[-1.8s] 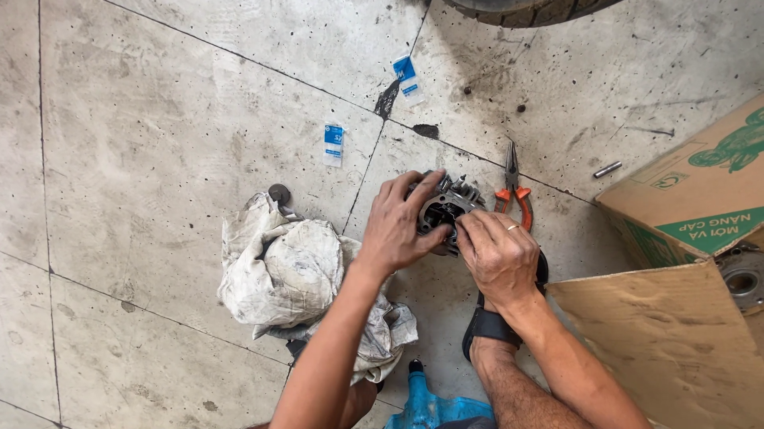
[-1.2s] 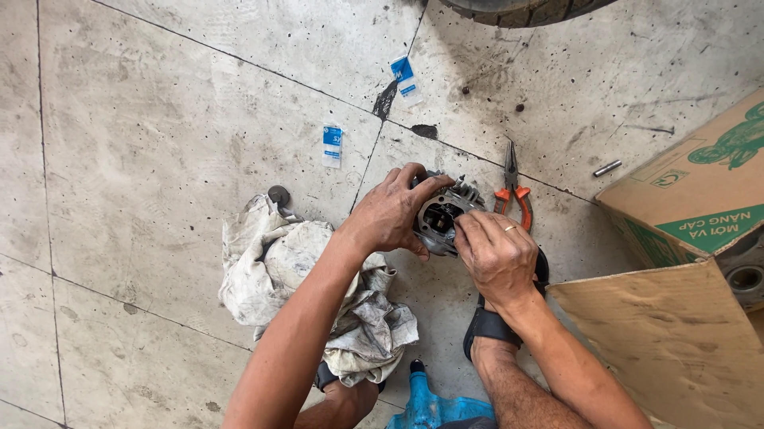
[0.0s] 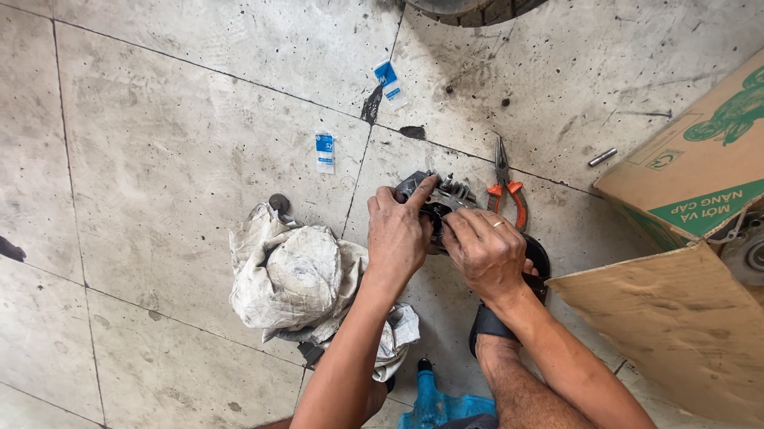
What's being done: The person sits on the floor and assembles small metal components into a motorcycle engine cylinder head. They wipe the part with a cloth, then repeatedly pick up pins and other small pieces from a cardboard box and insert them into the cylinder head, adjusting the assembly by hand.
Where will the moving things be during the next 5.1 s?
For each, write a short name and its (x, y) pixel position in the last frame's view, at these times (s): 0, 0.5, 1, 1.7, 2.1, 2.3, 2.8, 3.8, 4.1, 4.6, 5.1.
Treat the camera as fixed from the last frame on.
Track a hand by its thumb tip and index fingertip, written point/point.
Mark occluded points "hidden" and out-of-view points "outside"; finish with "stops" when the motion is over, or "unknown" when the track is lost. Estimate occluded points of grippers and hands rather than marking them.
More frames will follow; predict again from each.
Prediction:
left hand: (426, 219)/(432, 176) (429, 220)/(436, 175) (430, 215)/(418, 175) (433, 217)/(418, 176) (434, 219)/(419, 178) (420, 221)/(420, 181) (402, 226)/(415, 185) (408, 224)/(408, 193) (439, 257)/(421, 182) stops
right hand: (447, 219)/(449, 217) (458, 238)/(459, 236) (453, 242)/(449, 244) (445, 247)/(441, 254) (453, 227)/(449, 223) (446, 218)/(441, 214) (447, 217)/(442, 215) (440, 214)/(442, 217) stops

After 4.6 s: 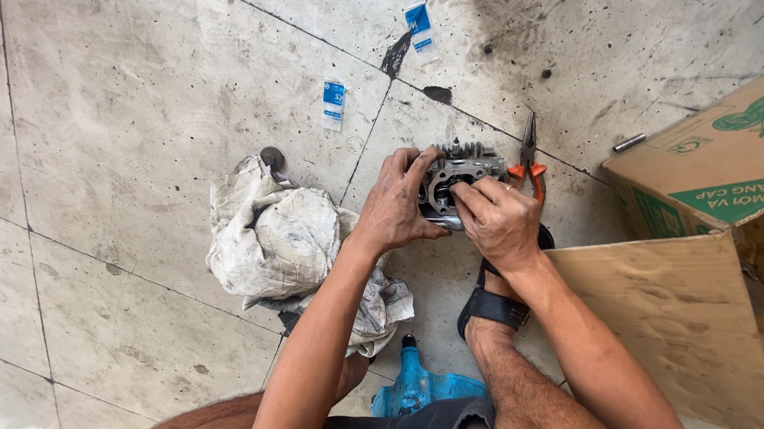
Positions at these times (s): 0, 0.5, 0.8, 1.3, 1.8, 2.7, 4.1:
grey metal engine cylinder head: (461, 185) (459, 186) (461, 184) (456, 183) (454, 188) (431, 188) (431, 188)
small dark metal rocker arm: hidden hidden hidden (411, 188) (402, 197) (409, 191) (389, 188)
thin bent metal tool: hidden hidden hidden hidden (443, 195) (476, 181) hidden
left hand: (442, 237)/(439, 152) (445, 237)/(440, 151) (446, 238)/(441, 150) (422, 192)/(413, 172) (421, 197)/(406, 179) (424, 201)/(415, 165) (388, 188)/(387, 173)
right hand: (455, 189)/(457, 193) (456, 188)/(457, 193) (457, 188)/(457, 191) (459, 185)/(463, 188) (457, 186)/(461, 190) (490, 191)/(503, 183) (527, 217)/(524, 206)

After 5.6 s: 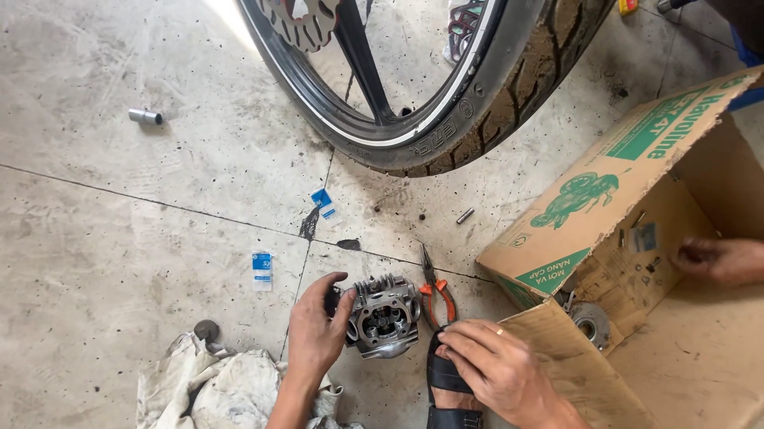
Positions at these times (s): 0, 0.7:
grey metal engine cylinder head: (383, 316) (408, 304)
small dark metal rocker arm: (334, 298) (358, 309)
left hand: (354, 295)/(343, 276) (374, 300)/(372, 295)
right hand: (451, 355)/(444, 338) (425, 310)/(415, 299)

